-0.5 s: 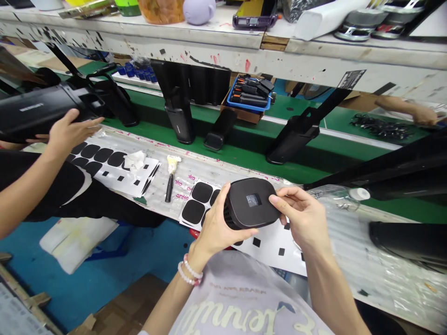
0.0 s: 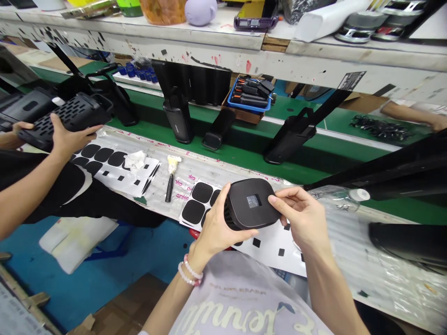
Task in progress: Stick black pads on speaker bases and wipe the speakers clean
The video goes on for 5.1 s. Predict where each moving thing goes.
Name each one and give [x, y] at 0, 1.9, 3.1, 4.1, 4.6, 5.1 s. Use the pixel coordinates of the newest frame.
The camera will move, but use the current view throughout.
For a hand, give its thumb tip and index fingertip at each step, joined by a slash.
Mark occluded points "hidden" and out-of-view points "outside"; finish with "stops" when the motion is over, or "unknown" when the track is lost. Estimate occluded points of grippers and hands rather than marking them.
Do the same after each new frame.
black Merkury speaker with handle: [249, 207] [203, 206] [298, 201] [340, 228] [290, 210] [249, 205]
left hand: [255, 232]/[227, 182] [172, 193]/[172, 187] [180, 166]/[207, 160] [215, 177]/[232, 169] [199, 173]/[214, 166] [223, 192]/[220, 185]
right hand: [268, 196]/[278, 198] [230, 196]/[227, 195] outside/[410, 200] outside/[435, 246] [446, 209]/[393, 226] [305, 213]/[302, 213]

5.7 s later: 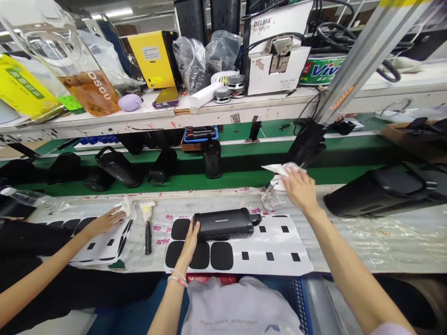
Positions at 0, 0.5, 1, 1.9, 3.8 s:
white wiping cloth: [284, 173] [338, 213] [314, 215] [187, 226] hidden
clear plastic bottle with white cap: [275, 195] [312, 195] [301, 190] [273, 196] [273, 196]
left hand: [197, 222]/[194, 217] [204, 234]/[197, 222] [205, 234]/[191, 221] [205, 232]/[198, 222] [178, 217]/[187, 211]
right hand: [290, 179]/[290, 173] [339, 198]/[331, 198] [313, 193]/[309, 195] [198, 228]/[196, 221] [255, 205]/[256, 213]

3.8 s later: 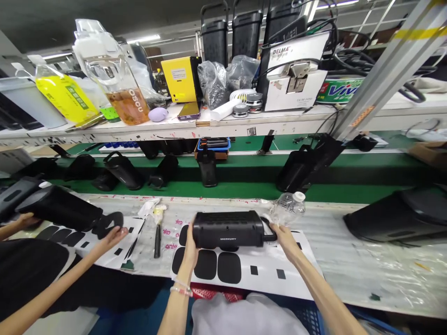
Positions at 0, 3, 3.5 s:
black Merkury speaker with handle: [229, 230] [234, 222] [227, 230]
white wiping cloth: hidden [233, 245] [282, 204]
left hand: [190, 223]/[199, 217] [234, 231]/[216, 199] [237, 240]/[202, 192]
right hand: [268, 218]/[269, 226] [256, 249]/[234, 248] [305, 196]/[294, 190]

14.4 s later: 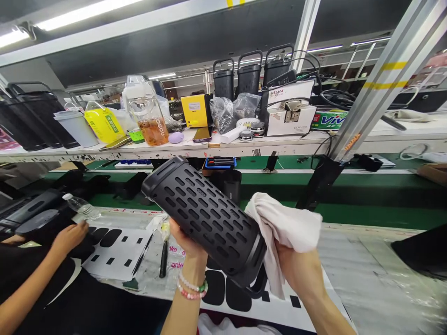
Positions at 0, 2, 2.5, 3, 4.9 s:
black Merkury speaker with handle: [204, 221] [268, 234] [262, 233] [290, 251] [243, 246]
white wiping cloth: [283, 233] hidden [421, 261] outside [287, 210]
left hand: [169, 215]/[183, 196] [198, 218]/[209, 212] unknown

